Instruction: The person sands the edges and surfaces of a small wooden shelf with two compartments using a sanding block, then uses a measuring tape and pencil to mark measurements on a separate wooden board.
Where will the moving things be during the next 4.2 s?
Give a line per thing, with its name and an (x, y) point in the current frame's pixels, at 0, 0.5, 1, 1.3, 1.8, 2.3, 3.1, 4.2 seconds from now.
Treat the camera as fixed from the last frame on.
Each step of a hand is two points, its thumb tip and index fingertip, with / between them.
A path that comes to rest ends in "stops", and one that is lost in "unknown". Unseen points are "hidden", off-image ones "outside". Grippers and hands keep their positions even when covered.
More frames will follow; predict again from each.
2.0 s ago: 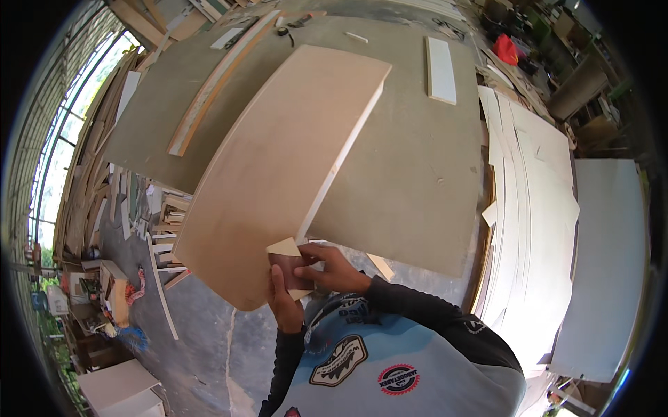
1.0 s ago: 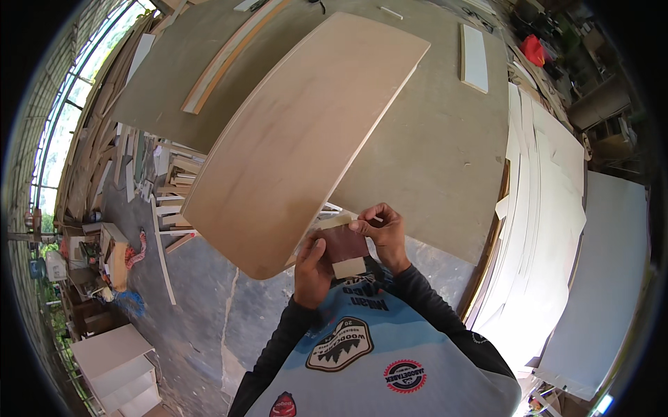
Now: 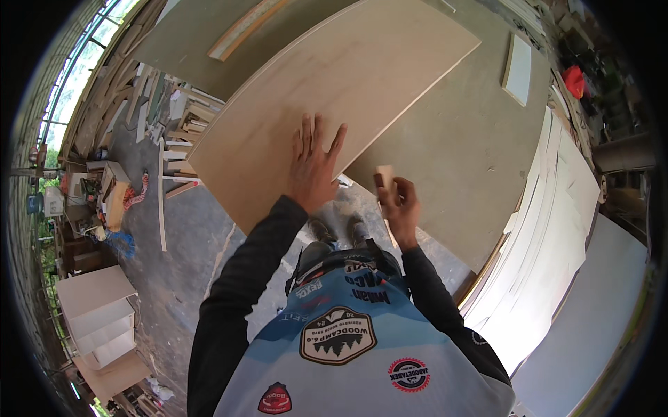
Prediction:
wooden shelf with two compartments: (324, 104) (319, 93) (312, 78) (298, 73) (285, 61) (269, 33) (269, 31) (288, 12)
wooden sanding block with sandpaper: (385, 182) (364, 121) (380, 92) (299, 159) (233, 157) (196, 124) outside outside
left hand: (336, 176)/(344, 125) (308, 152)/(322, 97) (293, 122)/(309, 69) (278, 110)/(296, 60) (237, 70)/(248, 54) (207, 46)/(200, 32) (203, 55)/(198, 40) (241, 9)/(239, 10)
right hand: (382, 188)/(394, 181) (359, 134)/(369, 117) (384, 110)/(372, 92) (310, 169)/(302, 156) (258, 168)/(242, 138) (201, 136)/(198, 112) outside outside

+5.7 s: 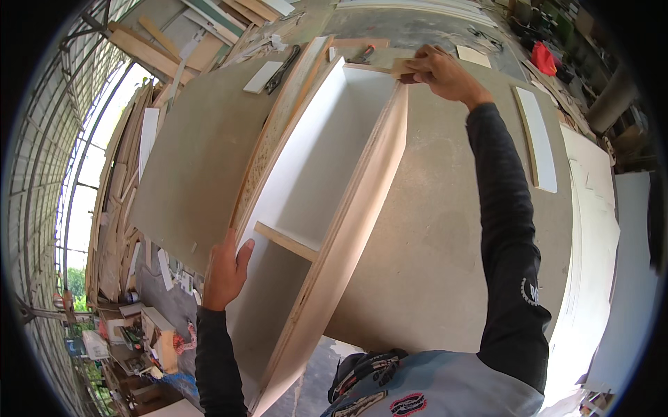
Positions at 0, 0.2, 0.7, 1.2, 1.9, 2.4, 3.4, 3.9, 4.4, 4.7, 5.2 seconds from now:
wooden shelf with two compartments: (303, 229) (300, 229) (310, 221) (311, 214) (297, 223) (300, 231) (295, 264) (288, 258) (289, 251) (299, 247) (283, 276)
wooden sanding block with sandpaper: (407, 69) (413, 56) (290, 268) (401, 152) (363, 178) (385, 87) (323, 80) (261, 171) (316, 82) (320, 86) (258, 202)
left hand: (251, 243)/(241, 241) (245, 243)/(235, 234) (241, 245)/(232, 225) (236, 243)/(223, 232) (236, 253)/(226, 243) (244, 242)/(237, 227) (218, 321)/(217, 308) (205, 352)/(210, 357) (203, 354)/(208, 362) (204, 353)/(210, 359) (178, 362)/(192, 348)
right hand: (418, 75)/(405, 61) (410, 59)/(402, 56) (315, 276)/(295, 252) (395, 154)/(403, 151) (355, 196)/(371, 171) (385, 102)/(376, 88) (326, 95)/(315, 84) (284, 184)/(255, 181) (316, 97)/(303, 86) (321, 105)/(310, 94) (269, 220)/(249, 199)

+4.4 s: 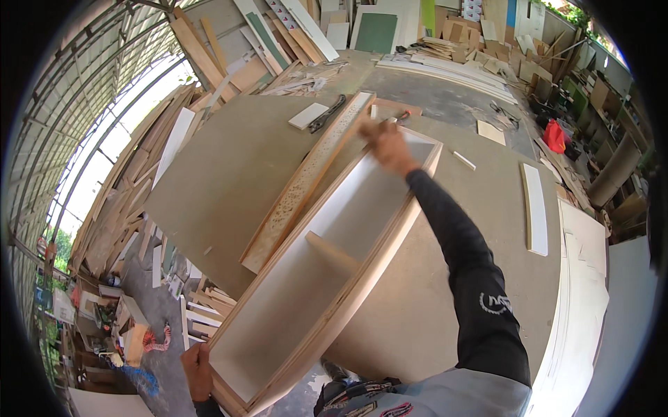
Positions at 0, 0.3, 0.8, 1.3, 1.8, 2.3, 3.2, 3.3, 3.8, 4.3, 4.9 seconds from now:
wooden shelf with two compartments: (324, 266) (333, 265) (319, 283) (300, 307) (297, 310) (291, 316) (293, 309) (289, 309) (263, 337) (264, 341) (278, 333)
wooden sanding block with sandpaper: (373, 131) (376, 136) (310, 216) (276, 255) (200, 359) (204, 347) (214, 358) (203, 350) outside (311, 396) (317, 332)
left hand: (203, 344)/(203, 354) (204, 343)/(206, 352) (174, 344)/(191, 335) (200, 363)/(214, 357) (216, 359)/(225, 349) (220, 355)/(235, 346) (216, 357)/(230, 346) (213, 358)/(226, 346) (224, 375)/(223, 358) (250, 402)/(255, 392) (234, 382)/(238, 372)
right hand: (370, 145)/(360, 132) (374, 152)/(366, 141) (314, 234)/(303, 211) (277, 268)/(264, 250) (216, 374)/(198, 360) (222, 366)/(203, 350) (229, 381)/(210, 360) (215, 373)/(202, 350) outside (310, 412)/(317, 391) (310, 355)/(304, 337)

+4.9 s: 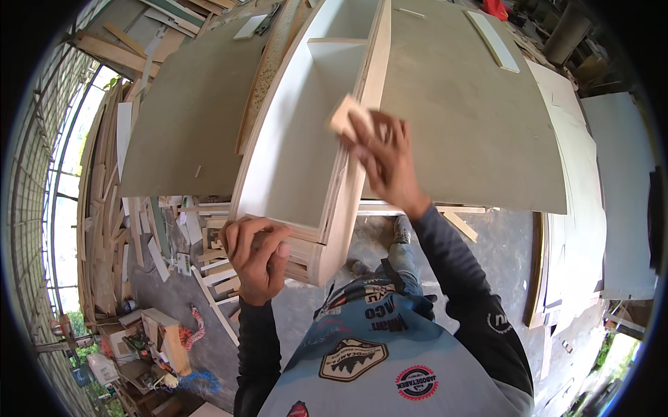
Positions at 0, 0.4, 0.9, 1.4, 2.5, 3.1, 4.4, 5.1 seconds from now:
wooden shelf with two compartments: (315, 117) (314, 119) (312, 117) (314, 108) (338, 68) (323, 100) (509, 153) (538, 153)
wooden sanding block with sandpaper: (352, 120) (359, 118) (322, 169) (321, 216) (394, 17) (413, 5) (624, 213) (621, 214)
left hand: (283, 245)/(283, 229) (288, 248)/(287, 229) (278, 242)/(276, 227) (280, 242)/(277, 233) (315, 261)/(293, 255) (263, 277)/(221, 285) (353, 131)/(327, 95) (351, 87)/(331, 69)
right hand: (355, 160)/(342, 130) (356, 157)/(348, 125) (341, 197)/(318, 173) (335, 247)/(312, 213) (391, 17)/(395, 15) (416, 2)/(404, 2) (624, 217)/(624, 209) (627, 221)/(624, 207)

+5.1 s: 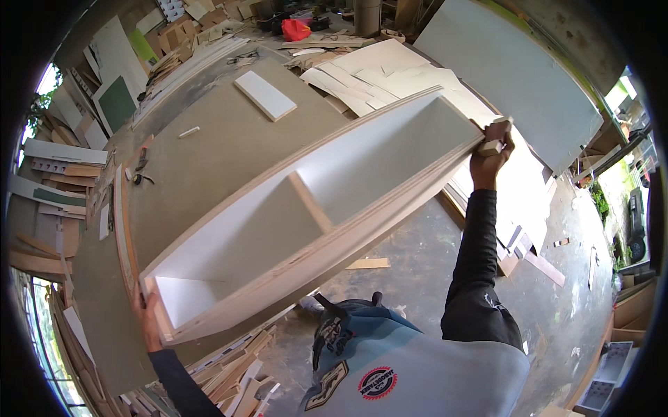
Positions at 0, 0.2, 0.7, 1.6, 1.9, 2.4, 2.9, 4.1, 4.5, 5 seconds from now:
wooden shelf with two compartments: (308, 219) (315, 214) (375, 179) (424, 138) (419, 137) (424, 129) (427, 127) (423, 125) (421, 127) (418, 130)
wooden sanding block with sandpaper: (496, 136) (485, 135) (448, 118) (394, 146) (394, 134) (400, 175) (397, 177) (388, 174) (391, 175) (404, 133)
left hand: (152, 291)/(140, 277) (134, 310)/(125, 305) (204, 345)/(192, 328) (426, 125)/(401, 103) (422, 131)/(398, 110) (427, 128)/(403, 108) (428, 129)/(407, 106) (429, 128)/(406, 104) (426, 130)/(404, 106) (425, 136)/(408, 106)
right hand: (508, 135)/(495, 125) (501, 133)/(481, 122) (459, 121)/(442, 121) (398, 151)/(390, 143) (402, 140)/(389, 130) (408, 176)/(398, 175) (399, 176)/(391, 176) (388, 172)/(384, 171) (393, 178)/(386, 175) (418, 143)/(404, 129)

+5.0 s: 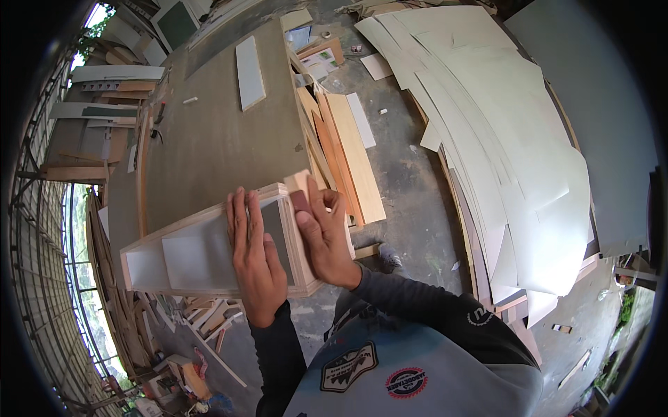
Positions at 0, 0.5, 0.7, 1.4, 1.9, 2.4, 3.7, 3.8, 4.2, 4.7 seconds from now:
wooden shelf with two compartments: (221, 248) (227, 247) (232, 246) (233, 249) (235, 238) (232, 233) (235, 199) (218, 207) (190, 236) (198, 255)
wooden sanding block with sandpaper: (301, 194) (302, 245) (346, 236) (335, 253) (337, 242) (369, 240) (235, 244) (264, 204) (294, 243) (421, 248)
left hand: (263, 239)/(252, 193) (261, 234)/(254, 186) (262, 235)/(255, 185) (261, 235)/(251, 188) (189, 274)/(185, 245) (206, 246)/(203, 239) (198, 159)/(200, 160) (199, 172)/(199, 176) (225, 235)/(218, 231) (256, 265)/(246, 256)
right hand: (306, 216)/(316, 182) (314, 267)/(320, 224) (342, 255)/(350, 230) (340, 263)/(346, 242) (334, 262)/(349, 231) (352, 240)/(386, 236) (252, 251)/(233, 240) (276, 227)/(262, 209) (305, 250)/(302, 239) (414, 252)/(429, 233)

